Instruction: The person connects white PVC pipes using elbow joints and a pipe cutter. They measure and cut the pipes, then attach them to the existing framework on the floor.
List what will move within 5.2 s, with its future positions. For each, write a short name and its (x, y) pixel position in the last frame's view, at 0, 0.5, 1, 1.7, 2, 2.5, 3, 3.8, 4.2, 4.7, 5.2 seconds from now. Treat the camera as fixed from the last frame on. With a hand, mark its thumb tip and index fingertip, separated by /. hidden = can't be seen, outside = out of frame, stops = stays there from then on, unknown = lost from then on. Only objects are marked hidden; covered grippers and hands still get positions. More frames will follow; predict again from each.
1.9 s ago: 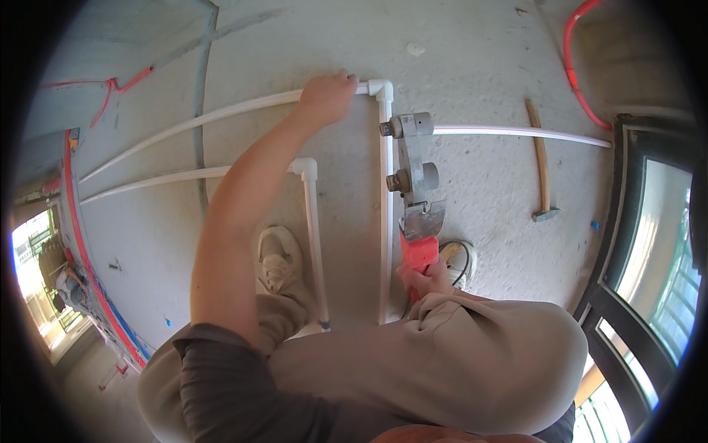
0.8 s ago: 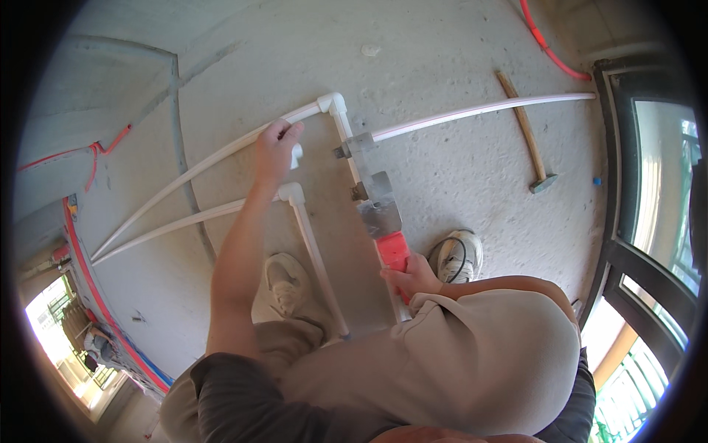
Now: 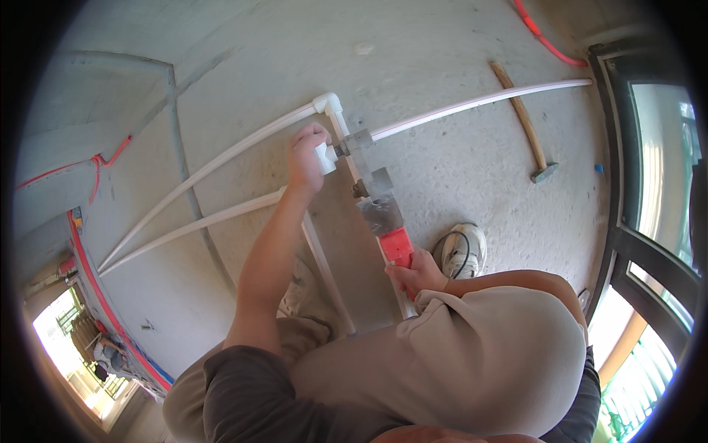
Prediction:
pipe welding iron with red handle: (381, 210) (376, 205) (380, 206) (381, 211) (381, 212) (384, 210) (386, 216) (379, 196) stops
white tee pipe fitting: (326, 158) (314, 155) (327, 154) (328, 157) (329, 158) (329, 161) (330, 163) (332, 170) (335, 174) (341, 179) (342, 178)
left hand: (320, 138)/(324, 141) (309, 132)/(314, 133) (323, 133)/(328, 136) (324, 136)/(327, 143) (323, 136)/(328, 143) (324, 140)/(328, 146) (324, 142)/(327, 150) (327, 149)/(330, 158) (330, 155)/(330, 162) (335, 159)/(338, 167) (336, 157)/(339, 165)
right hand: (388, 268)/(393, 262) (383, 271)/(389, 264) (385, 270)/(392, 265) (383, 270)/(387, 259) (382, 265)/(385, 250) (386, 259)/(394, 244) (397, 261)/(399, 250) (412, 137)/(429, 134) (418, 146)/(436, 140) (420, 155)/(439, 148) (420, 155)/(437, 148)

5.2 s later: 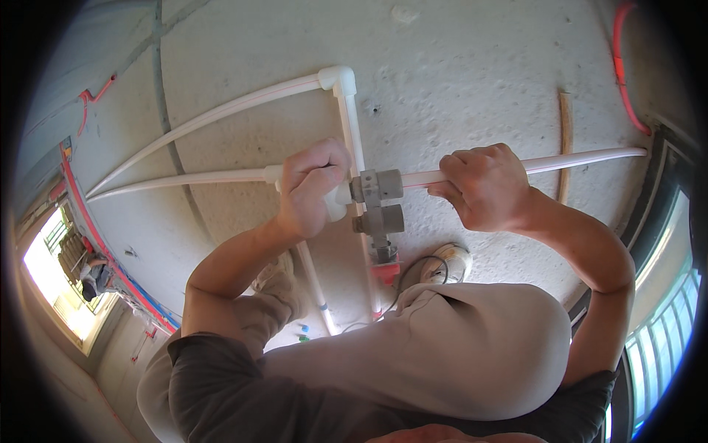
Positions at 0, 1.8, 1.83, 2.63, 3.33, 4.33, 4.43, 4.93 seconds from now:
pipe welding iron with red handle: (379, 234) (384, 223) (383, 224) (368, 220) (359, 207) (335, 206) (327, 209) (281, 206)
white tee pipe fitting: (336, 202) (336, 190) (335, 191) (332, 177) (330, 149) (279, 134) (275, 125) (188, 123)
straight white pipe with red stripe: (535, 165) (532, 159) (531, 159) (523, 142) (529, 123) (543, 119) (539, 114) (521, 109)
left hand: (333, 174)/(336, 181) (332, 164)/(325, 163) (332, 164)/(325, 163) (329, 149)/(324, 152) (327, 108)/(328, 120) (449, 133)/(423, 122) (449, 127)/(422, 122) unknown
right hand: (437, 188)/(460, 185) (429, 180)/(457, 177) (428, 180)/(457, 176) (385, 270)/(383, 244) (357, 265)/(357, 254) (339, 274)/(344, 268) (332, 274)/(337, 268) (309, 275)/(319, 274)

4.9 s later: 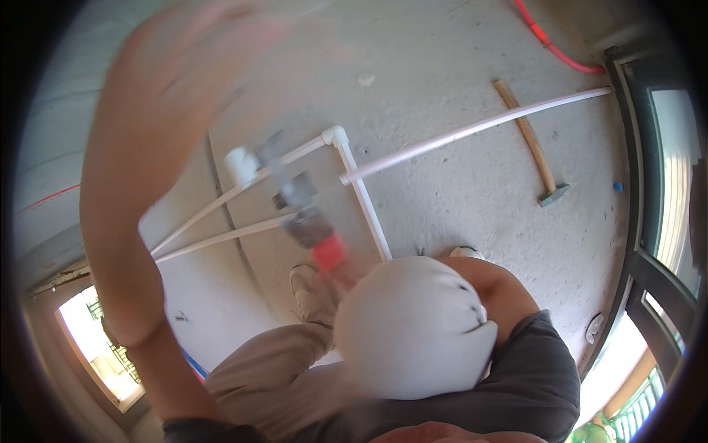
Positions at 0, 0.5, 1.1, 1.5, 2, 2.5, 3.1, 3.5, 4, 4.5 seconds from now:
pipe welding iron with red handle: (303, 215) (466, 194) (578, 247) (550, 251) stops
white tee pipe fitting: (241, 165) (454, 103) (296, 157) (343, 191) (342, 192) (342, 192) (343, 198) (346, 205) stops
straight white pipe with red stripe: (487, 123) (487, 123) (487, 123) (487, 123) (487, 139) (487, 142) (489, 149) (491, 156) (492, 163) (492, 164)
left hand: (265, 68)/(278, 25) (467, 60)/(453, 77) (278, 137)/(289, 142) (333, 171)/(344, 178) (333, 173)/(350, 175) (332, 172)/(351, 175) (329, 182)/(345, 188) (331, 190)/(347, 196) (334, 196)/(347, 201) (338, 198)/(351, 199)
right hand: (332, 276)/(339, 275) (439, 265)/(442, 260) (550, 261)/(543, 264) (477, 177)/(478, 153) (406, 168)/(410, 154) (405, 171)/(410, 156) (403, 172)/(418, 167) (406, 180)/(424, 175) (406, 186)/(423, 181) (407, 187)/(422, 183)

